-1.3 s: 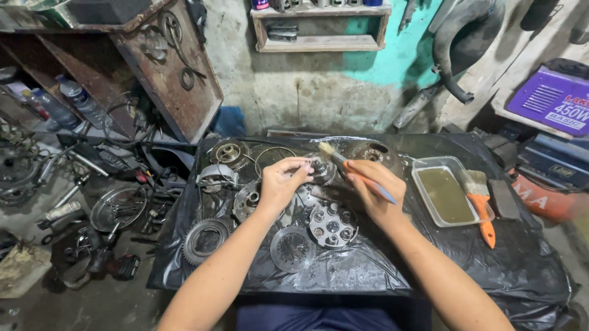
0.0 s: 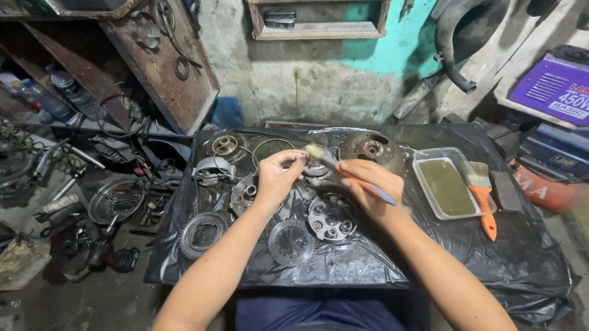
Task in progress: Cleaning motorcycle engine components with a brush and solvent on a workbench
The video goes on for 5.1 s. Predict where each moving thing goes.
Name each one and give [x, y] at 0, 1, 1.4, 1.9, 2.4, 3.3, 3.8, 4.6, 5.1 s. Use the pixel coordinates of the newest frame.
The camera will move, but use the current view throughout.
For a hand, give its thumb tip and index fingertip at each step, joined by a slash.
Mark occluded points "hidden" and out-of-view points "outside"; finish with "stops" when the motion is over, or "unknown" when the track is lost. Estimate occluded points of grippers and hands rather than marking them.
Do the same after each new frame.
orange-handled paintbrush with pale bristles: [352, 176] [354, 170] [355, 169] [351, 173] [346, 173] [357, 166] [358, 167] [408, 150] [417, 150]
small metal clutch spring: [302, 158] [307, 156] [308, 155] [306, 156] [304, 156] [305, 155] [304, 161] [304, 193] [310, 220]
left hand: [306, 160]/[306, 157] [309, 160]/[308, 155] [310, 159]/[309, 155] [308, 160]/[308, 155] [308, 160]/[306, 154] [300, 154]/[305, 151] [305, 158]/[313, 158] [325, 197]/[322, 195] [320, 224]/[318, 225]
right hand: [343, 176]/[340, 168] [346, 169]/[344, 162] [346, 168]/[345, 162] [342, 174]/[340, 165] [337, 174]/[334, 166] [350, 167]/[347, 161] [353, 164]/[347, 164] [412, 143]/[406, 144] [423, 140]/[416, 143]

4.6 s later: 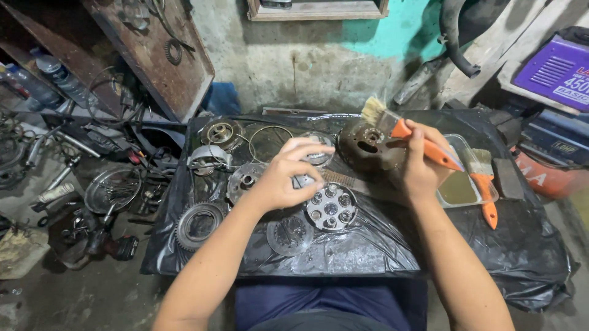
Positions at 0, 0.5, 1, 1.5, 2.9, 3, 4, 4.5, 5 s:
orange-handled paintbrush with pale bristles: [410, 136] [419, 136] [421, 138] [423, 136] [425, 140] [425, 139] [425, 140] [455, 133] [476, 141]
small metal clutch spring: [303, 181] [308, 209] [308, 206] hidden hidden hidden hidden hidden hidden
small metal clutch spring: [317, 199] [317, 199] [317, 199] [317, 199] hidden hidden hidden [312, 202] [302, 168]
left hand: [324, 186]/[321, 184] [319, 213]/[317, 214] [320, 206]/[315, 211] [295, 180]/[293, 176] [317, 215]/[320, 213] [316, 216]/[318, 216] [317, 222]/[312, 219] [314, 205]/[319, 208] [302, 166]/[307, 162]
right hand: [415, 129]/[408, 130] [426, 126]/[419, 129] [430, 126]/[423, 130] [431, 124]/[424, 129] [440, 125]/[428, 130] [439, 124]/[427, 129] [442, 126]/[429, 130] [470, 120]/[457, 125] [479, 121]/[485, 138]

